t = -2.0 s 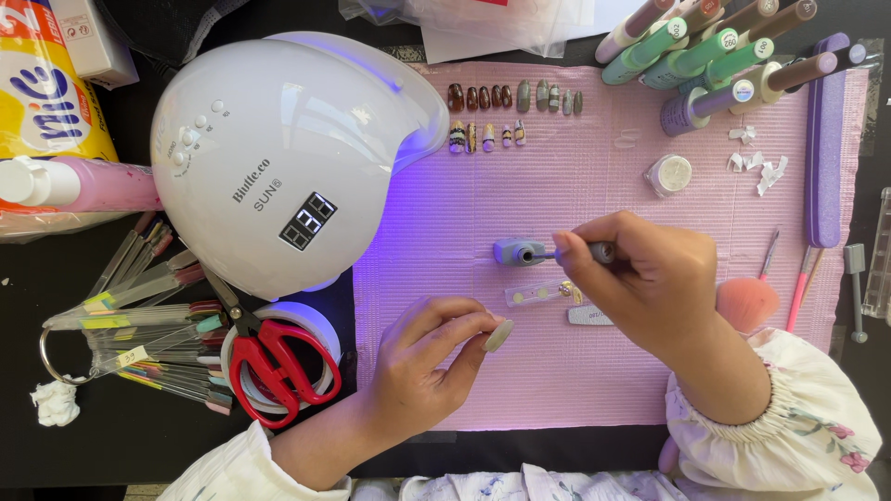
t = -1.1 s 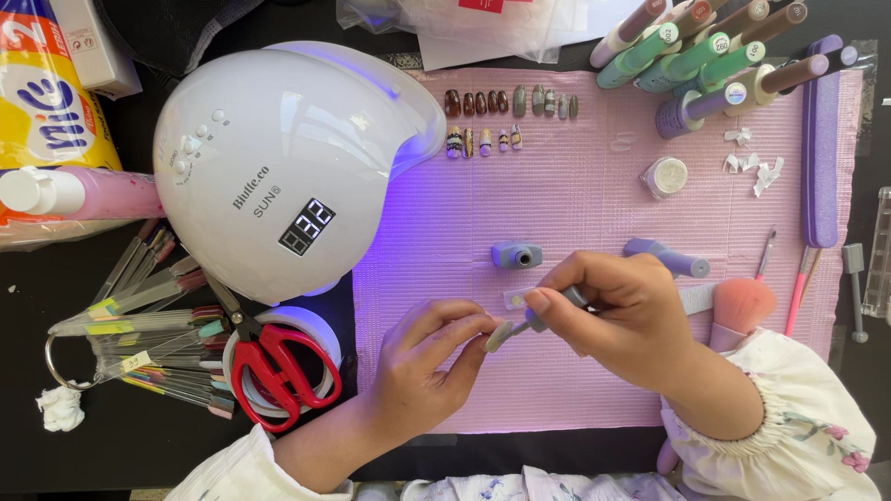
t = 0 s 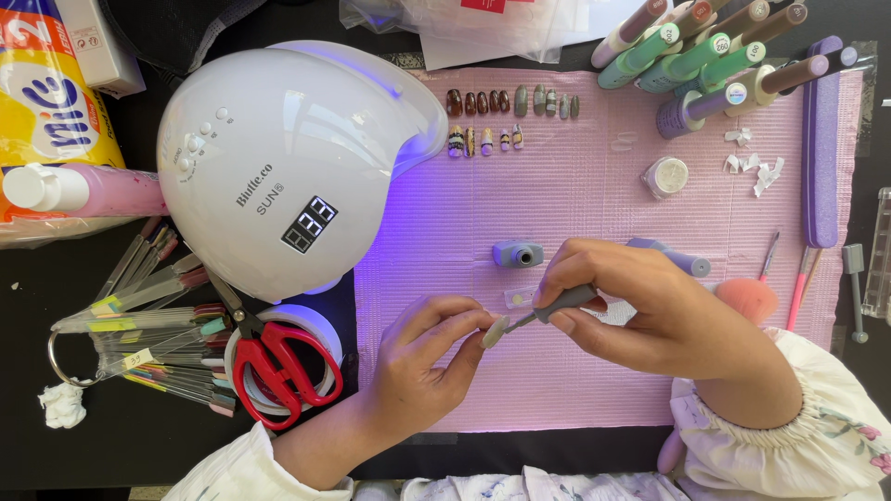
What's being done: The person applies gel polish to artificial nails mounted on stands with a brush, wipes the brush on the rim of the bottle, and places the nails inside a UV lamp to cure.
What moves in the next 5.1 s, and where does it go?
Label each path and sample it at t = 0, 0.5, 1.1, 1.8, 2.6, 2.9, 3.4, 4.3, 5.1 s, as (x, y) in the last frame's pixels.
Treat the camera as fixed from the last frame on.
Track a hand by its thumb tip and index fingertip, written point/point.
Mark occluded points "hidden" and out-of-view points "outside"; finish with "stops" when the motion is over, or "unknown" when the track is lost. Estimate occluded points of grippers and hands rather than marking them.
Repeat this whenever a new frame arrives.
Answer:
gel polish brush cap: (564, 302) (561, 291) (566, 287) (552, 301) (563, 283) (552, 303) (566, 311) (562, 312) (557, 325)
right hand: (554, 318)/(544, 308) (551, 306)/(541, 296) (559, 304)/(550, 293) (542, 317)/(536, 308) (554, 300)/(545, 290) (544, 317)/(536, 308) (558, 323)/(547, 315) (551, 326)/(542, 317) (546, 332)/(538, 325)

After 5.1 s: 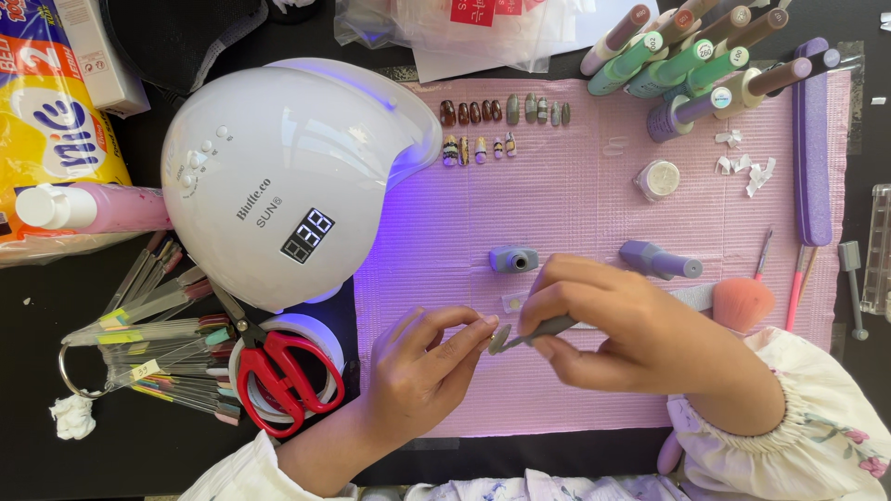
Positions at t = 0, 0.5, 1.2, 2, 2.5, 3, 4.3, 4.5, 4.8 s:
gel polish brush cap: (548, 328) (559, 314) (537, 319) (536, 318) (542, 320) (548, 322) (562, 296) (555, 317) (556, 298)
grey-green artificial nail on stand: (500, 338) (497, 338) (480, 322) (481, 326) (487, 332) (491, 334) (494, 339) stops
right hand: (539, 336)/(529, 329) (548, 325)/(539, 315) (526, 330)/(520, 321) (525, 332)/(519, 318) (530, 332)/(523, 321) (541, 333)/(529, 324) (549, 308)/(541, 298) (545, 329)/(535, 319) (545, 310)/(535, 301)

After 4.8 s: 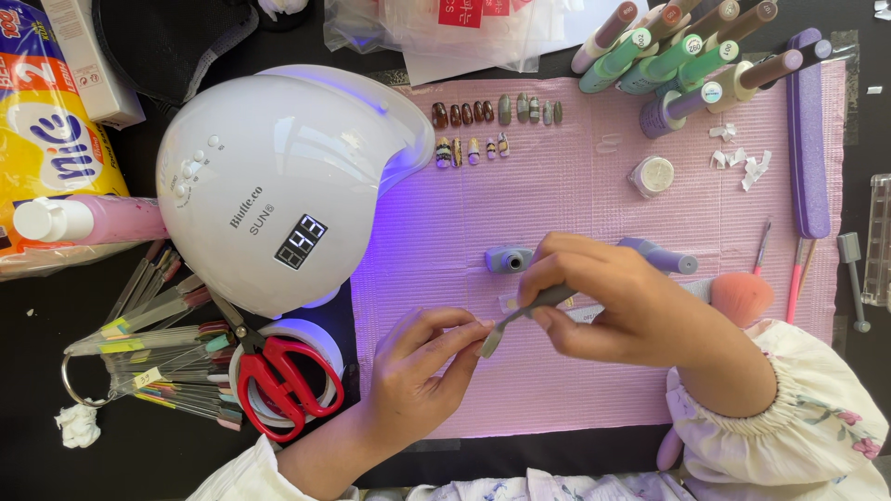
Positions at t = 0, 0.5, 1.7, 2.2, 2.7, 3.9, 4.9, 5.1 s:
gel polish brush cap: (548, 298) (550, 299) (537, 329) (566, 285) (547, 260) (516, 263) stops
grey-green artificial nail on stand: (491, 341) (494, 342) (484, 336) (482, 337) (474, 331) (469, 339) (364, 308) (327, 287)
left hand: (479, 334)/(487, 324) (479, 334)/(489, 325) (478, 337)/(482, 325) (478, 337)/(479, 326) (471, 330)/(472, 316) (467, 341)/(466, 331) (422, 406)/(324, 366) (424, 418)/(339, 379)
right hand: (538, 310)/(528, 301) (541, 311)/(533, 305) (527, 336)/(516, 332) (549, 296)/(544, 286) (536, 271)/(533, 258) (514, 368)/(517, 343) (360, 327)/(361, 315) (332, 300)/(332, 287)

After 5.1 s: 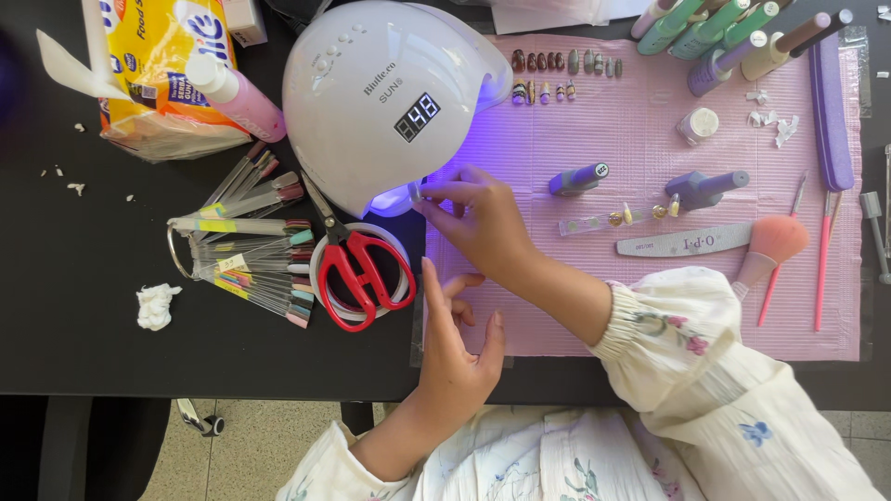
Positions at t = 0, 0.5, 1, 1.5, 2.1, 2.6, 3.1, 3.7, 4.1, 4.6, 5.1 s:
gel polish brush cap: (592, 174) (592, 174) (592, 174) (592, 174) (592, 174) (592, 174) (592, 174) (592, 174) (592, 174) (604, 162) (631, 143)
grey-green artificial nail on stand: (415, 192) (422, 204) (399, 222) (422, 185) hidden hidden hidden hidden hidden hidden hidden
white UV nail lamp: (388, 109) (391, 102) (390, 97) (389, 85) (389, 56) (392, 66) (400, 81) (399, 92) stops
left hand: (496, 317)/(427, 262) (430, 194)/(387, 56) (421, 173)/(383, 47) (423, 159)/(375, 24) (412, 107)/outside (415, 135)/outside (434, 153)/(385, 24) (433, 181)/(390, 63) (584, 250)/(568, 177) (576, 195)/(569, 155) (612, 226)/(594, 223)
right hand: (419, 203)/(418, 195) (430, 208)/(424, 195) (424, 231)/(405, 214) (435, 197)/(427, 186) (394, 163)/(391, 156) (426, 161)/(414, 152) (480, 196)/(469, 189) (569, 153)/(562, 141) (610, 163)/(602, 121) (599, 175)/(596, 145) (628, 155)/(626, 129)

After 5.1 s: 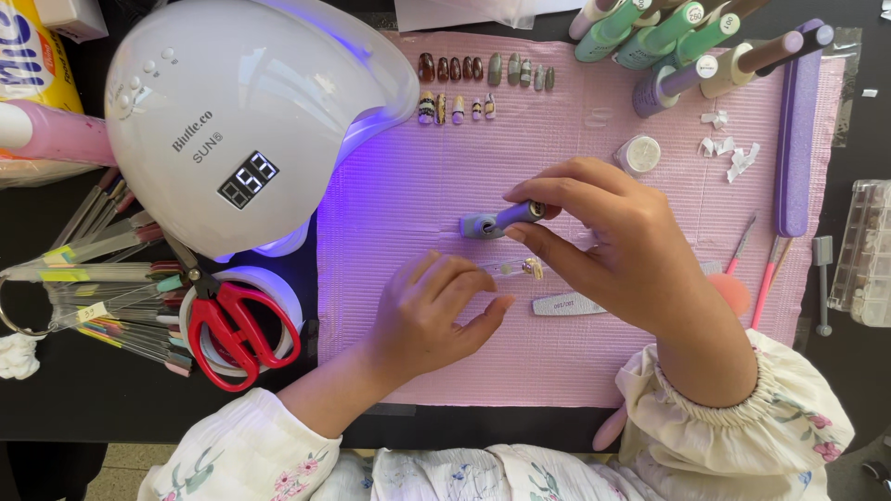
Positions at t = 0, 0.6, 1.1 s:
gel polish brush cap: (519, 213) (510, 225) (541, 206)
left hand: (508, 291)/(487, 288) (525, 283)/(509, 263) (533, 277)/(528, 266)
right hand: (512, 230)/(510, 198) (503, 241)/(499, 209) (533, 220)/(534, 190)

